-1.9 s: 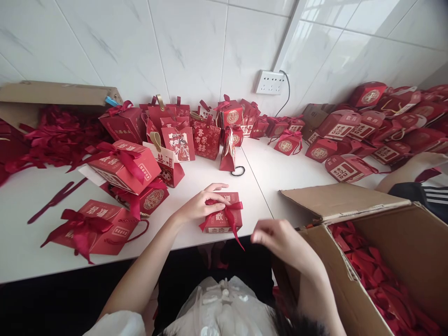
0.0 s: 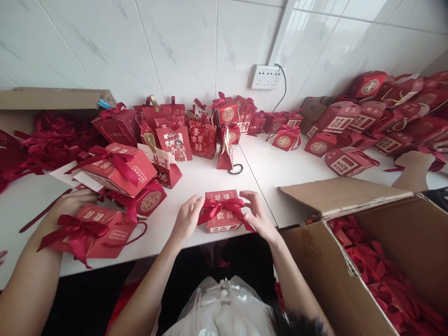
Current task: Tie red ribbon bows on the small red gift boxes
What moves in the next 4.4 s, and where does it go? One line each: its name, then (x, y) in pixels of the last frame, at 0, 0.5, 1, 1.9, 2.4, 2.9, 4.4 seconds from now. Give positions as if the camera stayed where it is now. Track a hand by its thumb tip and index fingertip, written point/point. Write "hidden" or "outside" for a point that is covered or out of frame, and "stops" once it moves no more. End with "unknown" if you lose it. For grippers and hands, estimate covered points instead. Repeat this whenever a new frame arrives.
small red gift box with ribbon bow: (223, 211) (243, 206) (387, 282) hidden hidden hidden hidden
small red gift box with ribbon bow: (122, 169) (122, 169) (122, 169) (122, 169) (122, 169) (185, 147) (231, 209)
left hand: (205, 198)/(201, 211) (249, 237)/(258, 235) (301, 207)/(302, 206) (348, 268)/(350, 264) (296, 233)/(308, 220) (175, 192)/(179, 190) (216, 198)/(209, 210)
right hand: (239, 214)/(237, 198) (243, 219)/(266, 200) outside/(365, 263) unknown

